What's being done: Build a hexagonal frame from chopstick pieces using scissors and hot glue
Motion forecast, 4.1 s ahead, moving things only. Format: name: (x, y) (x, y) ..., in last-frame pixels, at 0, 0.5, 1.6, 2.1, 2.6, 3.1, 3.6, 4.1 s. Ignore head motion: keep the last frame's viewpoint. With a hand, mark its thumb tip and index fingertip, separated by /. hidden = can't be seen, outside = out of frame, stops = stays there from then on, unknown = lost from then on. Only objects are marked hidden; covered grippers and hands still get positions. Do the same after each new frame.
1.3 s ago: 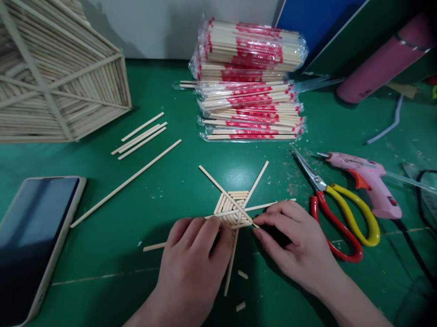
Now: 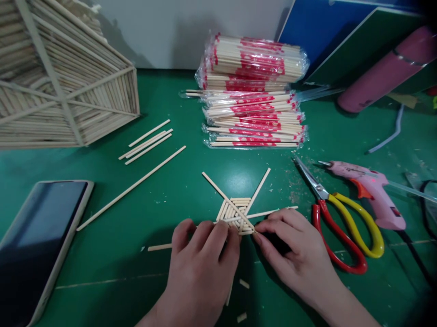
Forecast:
wooden chopstick: (201, 241) (202, 239) (202, 241) (202, 244) (201, 251) (202, 252) (202, 251) (202, 243)
left hand: (229, 237)/(238, 234) (229, 235)/(239, 234) (235, 234)/(239, 236) (238, 237)/(240, 239) (239, 245)/(240, 245) (242, 244)/(239, 245) (241, 243)/(240, 246) (241, 240)/(241, 244)
right hand: (262, 239)/(255, 235) (266, 238)/(256, 231) (271, 240)/(259, 235) stops

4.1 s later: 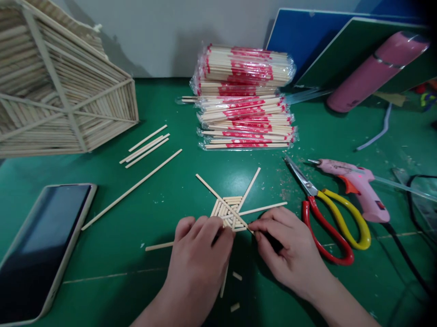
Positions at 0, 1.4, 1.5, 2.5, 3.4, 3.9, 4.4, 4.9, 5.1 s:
hexagonal chopstick frame with six spokes: (229, 213) (230, 210) (230, 210) (231, 209) (231, 209) (230, 212) (232, 223) (227, 219) (227, 219)
wooden chopstick: (197, 239) (197, 232) (197, 232) (198, 228) (198, 227) (195, 230) (179, 256) (202, 280) (198, 251)
scissors with red and yellow handles: (325, 208) (325, 208) (325, 208) (325, 208) (325, 208) (325, 208) (325, 208) (319, 204) (317, 202)
left hand: (232, 235)/(233, 239) (228, 228)/(232, 232) (228, 228)/(232, 232) (227, 228)/(231, 231) (228, 230)/(231, 231) (226, 231)/(229, 234) (220, 253)/(226, 245) (237, 266)/(236, 266) (214, 240)/(214, 234)
right hand: (261, 236)/(249, 232) (257, 236)/(249, 235) (257, 236)/(248, 235) (258, 235)/(248, 233) (258, 232)/(248, 232) (256, 235)/(249, 233) (264, 244)/(252, 231) (343, 218)/(340, 205) (337, 211)/(330, 207)

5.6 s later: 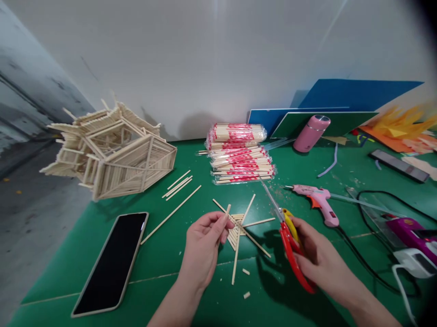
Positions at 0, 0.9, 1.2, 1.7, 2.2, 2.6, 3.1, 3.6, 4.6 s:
wooden chopstick: (223, 223) (228, 236) (230, 234) (229, 236) (232, 238) (231, 233) (230, 232) (233, 237) (237, 235)
scissors with red and yellow handles: (287, 232) (267, 247) (269, 249) (270, 251) (271, 252) (268, 251) (264, 248) (268, 252) (269, 250)
left hand: (226, 217)/(227, 220) (236, 228)/(235, 225) (236, 230)/(235, 228) (237, 231)/(240, 238) (239, 234)/(244, 246) (237, 232)/(240, 241) (235, 232)/(241, 239) (240, 236)/(245, 243) (241, 238)/(247, 248)
right hand: (288, 251)/(282, 222) (271, 279)/(268, 239) (268, 272)/(269, 249) (270, 265)/(267, 249) (265, 271)/(270, 254) (267, 264)/(268, 254) (260, 262)/(263, 254) (263, 268)/(268, 256) (262, 267)/(269, 253)

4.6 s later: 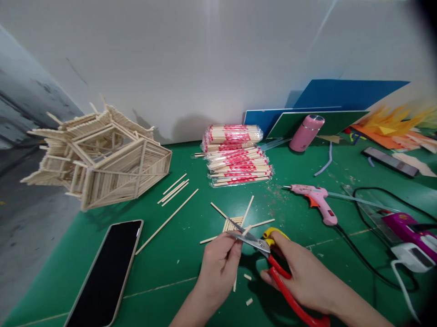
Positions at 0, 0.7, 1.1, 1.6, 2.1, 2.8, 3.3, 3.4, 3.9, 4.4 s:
wooden chopstick: (238, 240) (241, 246) (242, 250) (240, 244) (240, 240) (240, 241) (242, 243) (242, 243) (239, 234) (245, 230)
scissors with red and yellow handles: (270, 253) (274, 258) (276, 262) (272, 255) (272, 252) (273, 254) (274, 255) (274, 255) (269, 251) (266, 248)
left hand: (242, 243)/(248, 254) (248, 248)/(250, 254) (248, 252)/(249, 262) (245, 243)/(247, 254) (245, 240)/(245, 252) (249, 241)/(248, 248) (245, 244)/(251, 250) (245, 244)/(251, 250) (245, 239)/(247, 237) (251, 213)/(245, 237)
right hand: (265, 271)/(271, 256) (271, 278)/(275, 264) (274, 280)/(276, 268) (267, 279)/(272, 261) (268, 272)/(273, 257) (269, 272)/(275, 258) (269, 277)/(276, 262) (269, 276)/(275, 261) (266, 264)/(270, 256) (261, 259)/(269, 247)

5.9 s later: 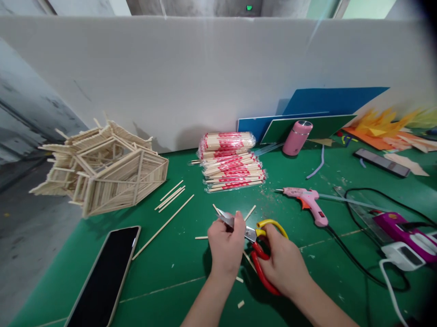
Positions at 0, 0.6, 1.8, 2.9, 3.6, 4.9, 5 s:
hexagonal chopstick frame with six spokes: (242, 229) (242, 229) (230, 238) (233, 240) stops
short cut chopstick piece: hidden (219, 212) hidden (239, 278) (242, 276) (239, 260) (240, 259)
scissors with red and yellow handles: (261, 242) (268, 233) (278, 212) stops
pink hot glue gun: (308, 199) (308, 199) (308, 199) (308, 199) (308, 199) (321, 189) (328, 187)
left hand: (240, 215)/(240, 236) (229, 206)/(229, 206) (226, 267)/(224, 276) (237, 279)/(238, 289) (238, 277)/(241, 291) (235, 263)/(241, 265) (235, 263)/(241, 266)
right hand: (261, 248)/(259, 239) (267, 239)/(270, 235) (259, 232)/(259, 239) (247, 280)/(239, 279) (249, 278)/(247, 283) (316, 204)/(321, 202) (320, 204)/(322, 198)

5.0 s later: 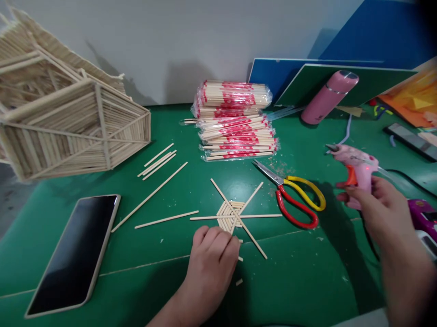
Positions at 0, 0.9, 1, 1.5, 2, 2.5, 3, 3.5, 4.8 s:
hexagonal chopstick frame with six spokes: (232, 216) (232, 216) (232, 216) (232, 216) (232, 216) (231, 213) (233, 210) (229, 231) (230, 220)
short cut chopstick piece: (240, 241) (241, 246) (242, 247) (233, 243) (207, 282) hidden hidden hidden hidden
pink hot glue gun: (359, 166) (296, 235) (295, 238) (308, 208) (326, 211) (351, 215) (349, 205) (331, 201) (329, 194)
left hand: (235, 246)/(241, 249) (238, 251)/(242, 250) (238, 252)/(241, 250) (229, 248)/(233, 251) (219, 267)/(232, 266) (227, 251)/(225, 258) (227, 246)/(225, 258) (222, 273)/(222, 289) (223, 256)/(224, 265)
right hand: (345, 185)/(347, 178) (303, 260)/(290, 246) (302, 263)/(290, 248) (304, 229)/(299, 219) (318, 228)/(313, 221) (336, 232)/(330, 219) (332, 223)/(328, 215) (319, 221)/(313, 213) (320, 210)/(316, 203)

